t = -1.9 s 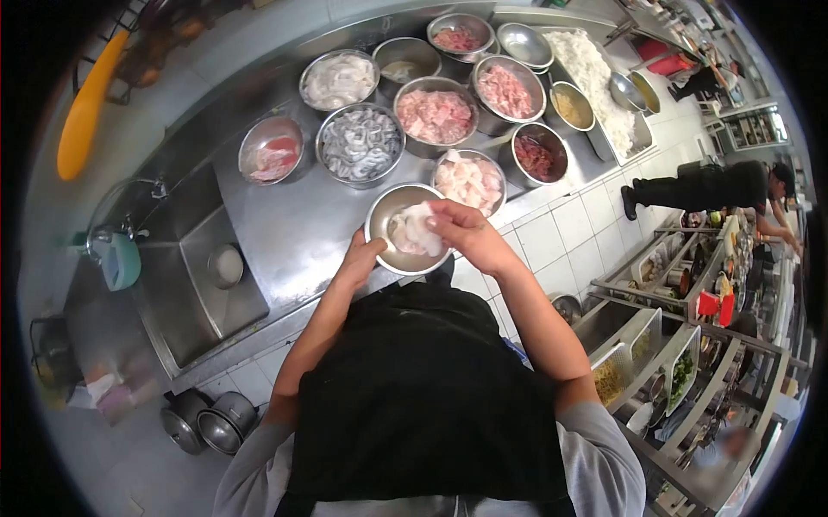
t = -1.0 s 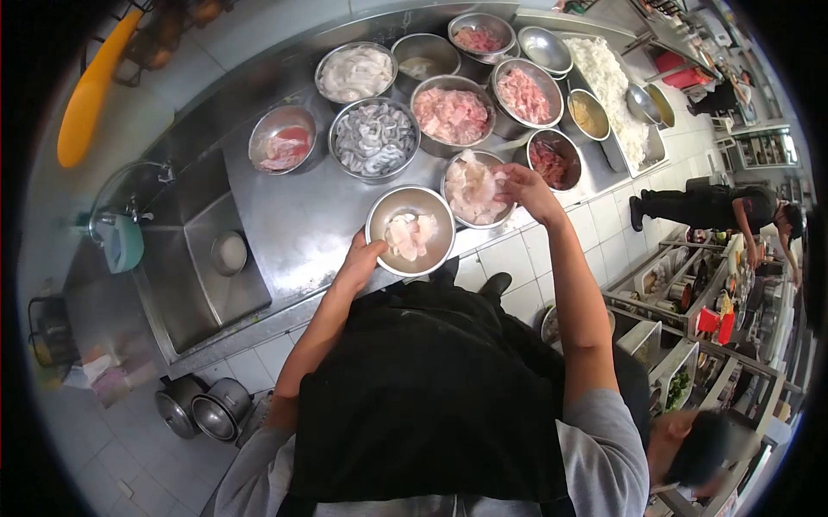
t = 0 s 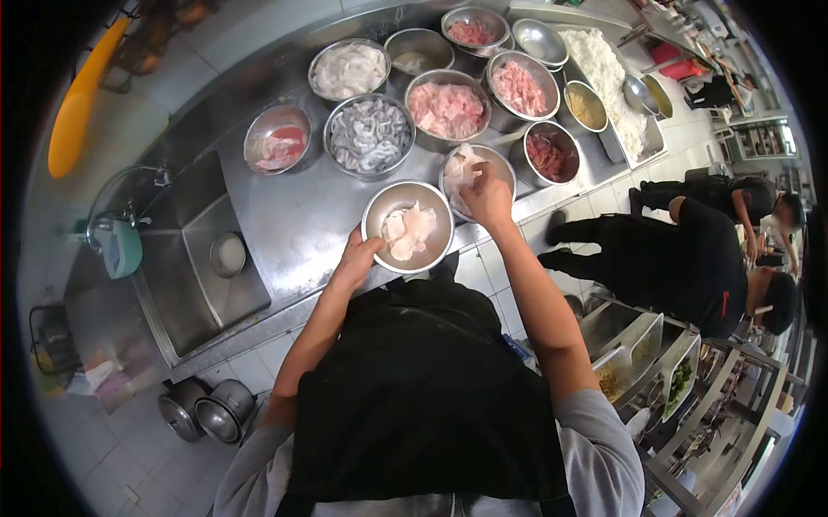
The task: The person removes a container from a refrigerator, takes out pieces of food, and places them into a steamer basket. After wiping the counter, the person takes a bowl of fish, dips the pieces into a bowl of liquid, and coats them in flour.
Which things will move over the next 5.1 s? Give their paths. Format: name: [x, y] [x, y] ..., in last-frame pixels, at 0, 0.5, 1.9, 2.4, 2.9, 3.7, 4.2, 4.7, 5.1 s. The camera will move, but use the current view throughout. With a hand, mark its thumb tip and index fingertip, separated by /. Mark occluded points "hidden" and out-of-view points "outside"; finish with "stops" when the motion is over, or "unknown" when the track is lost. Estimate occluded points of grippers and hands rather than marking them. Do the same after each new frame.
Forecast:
small steel mixing bowl: [408, 226] [401, 224] [422, 219] [569, 233] [653, 263] [719, 282] [713, 300] [741, 309] [733, 320]
steel pot of beaten egg: hidden hidden hidden hidden [700, 344] [700, 344] [696, 348] [705, 357] [722, 356]
raw fish slices: [408, 231] [401, 228] [423, 222] [569, 237] [652, 267] [718, 284] [712, 300] [740, 309] [731, 318]
left hand: [383, 244]/[387, 222] [377, 242]/[378, 222] [397, 234]/[399, 214] [552, 230]/[558, 218] [657, 241]/[651, 245] [727, 265]/[719, 268] [719, 285]/[712, 287] [746, 295]/[741, 297] [738, 309]/[733, 312]
right hand: [467, 187]/[478, 171] [464, 195]/[478, 181] [516, 182]/[509, 179] [626, 282]/[624, 278] [687, 355]/[686, 352] [691, 360]/[687, 360] [683, 364]/[680, 366] [698, 373]/[696, 376] [718, 368]/[715, 372]

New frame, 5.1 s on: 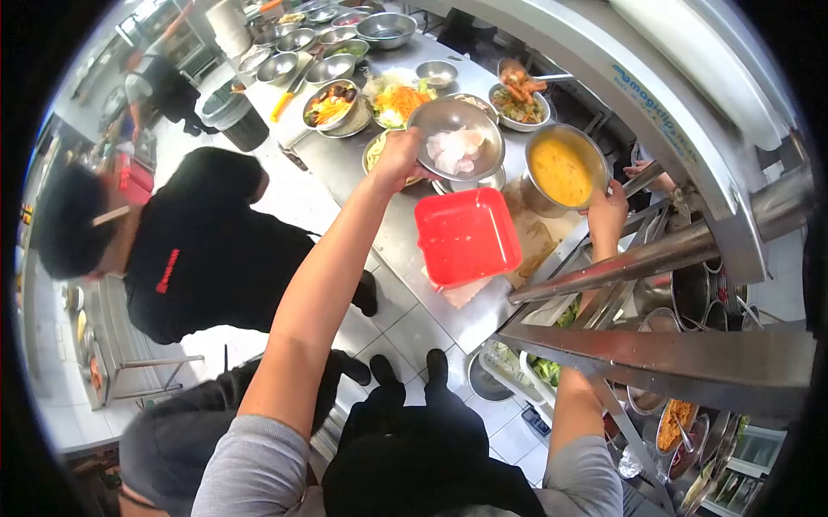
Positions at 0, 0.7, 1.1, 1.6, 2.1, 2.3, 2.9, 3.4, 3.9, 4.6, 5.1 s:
small steel mixing bowl: [455, 140] [473, 163] [474, 166] [471, 138] [530, 129] [549, 142] [542, 161] [554, 179] [555, 178] [543, 157] [559, 148]
steel pot of beaten egg: [564, 169] [538, 157] [540, 155] [557, 205] [538, 226] [532, 235] stops
raw fish slices: [454, 150] [474, 173] [473, 174] [470, 144] [527, 132] [546, 143] [541, 163] [549, 175] [550, 174] [542, 162] [556, 152]
left hand: [421, 131]/[431, 138] [446, 157]/[451, 163] [448, 161]/[453, 168] [437, 136]/[448, 138] [487, 101]/[498, 114] [510, 104]/[519, 118] [515, 131]/[515, 140] [538, 151]/[539, 156] [541, 150]/[549, 140] [507, 137]/[515, 146] [526, 135]/[539, 141]
right hand: [595, 181]/[599, 177] [573, 165]/[577, 155] [574, 168]/[574, 164] [583, 222]/[582, 217] [567, 243]/[568, 236] [561, 247]/[562, 240] [585, 209]/[588, 197] [558, 200]/[561, 189] [560, 198]/[566, 185] [578, 262]/[582, 256] [585, 396]/[586, 387]

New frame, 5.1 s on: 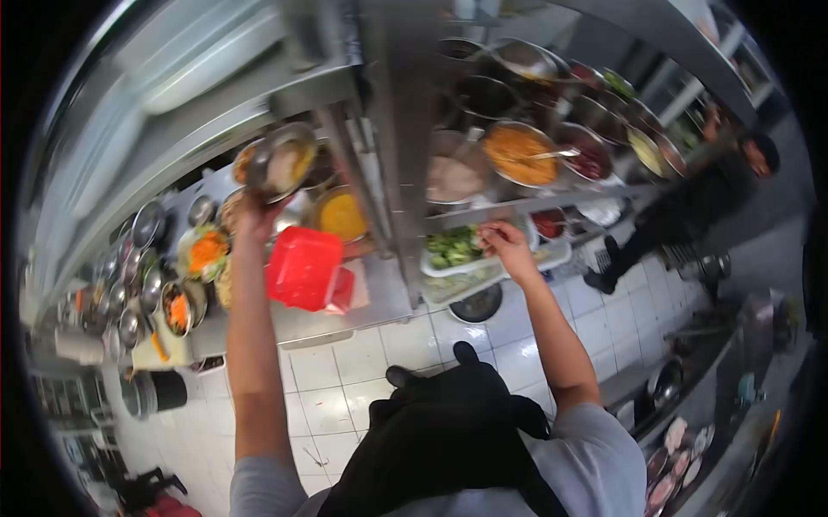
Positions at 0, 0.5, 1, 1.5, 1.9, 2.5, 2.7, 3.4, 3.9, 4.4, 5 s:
small steel mixing bowl: [282, 162] [257, 213] [315, 351] [376, 388] [296, 439] [214, 432] [195, 425] [134, 432] [119, 443] [103, 445] [87, 426]
raw fish slices: [283, 165] [292, 245] [315, 351] [377, 391] [297, 442] [214, 437] [195, 428] [137, 436] [119, 444] [105, 446] [89, 428]
left hand: [258, 183]/[270, 174] [259, 220]/[262, 209] [306, 392]/[304, 378] [371, 417]/[358, 399] [299, 460]/[283, 441] [218, 450]/[210, 436] [200, 442]/[194, 430] [139, 445]/[136, 438] [123, 453]/[122, 449] [107, 455]/[106, 451] [90, 434]/[89, 430]
right hand: [487, 232]/[482, 228] [582, 200]/[582, 191] [587, 204]/[587, 198] [528, 270]/[512, 264] [303, 435]/[285, 421] [222, 437]/[203, 432] [195, 423]/[183, 423] [137, 431]/[130, 434] [118, 441]/[115, 444] [105, 446]/[103, 445] [88, 428]/[87, 427]

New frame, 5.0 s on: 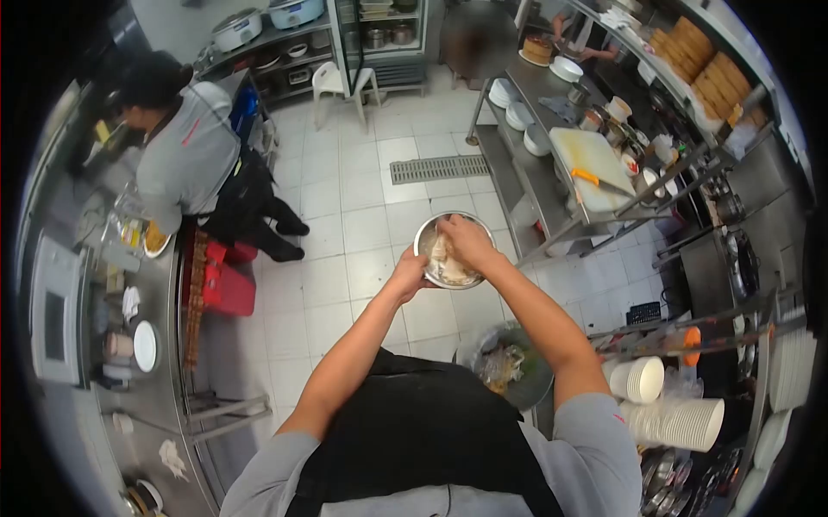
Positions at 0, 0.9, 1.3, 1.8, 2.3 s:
small steel mixing bowl: [454, 249] [476, 95] [490, 71] [518, 67] [537, 80]
raw fish slices: [449, 257] [478, 94] [489, 65] [516, 58] [534, 69]
left hand: [430, 259]/[437, 242] [461, 92]/[466, 93] [478, 67]/[483, 69] [508, 62]/[514, 66] [528, 74]/[533, 79]
right hand: [447, 249]/[443, 235] [483, 100]/[482, 89] [491, 67]/[497, 60] [515, 61]/[525, 56] [532, 72]/[541, 68]

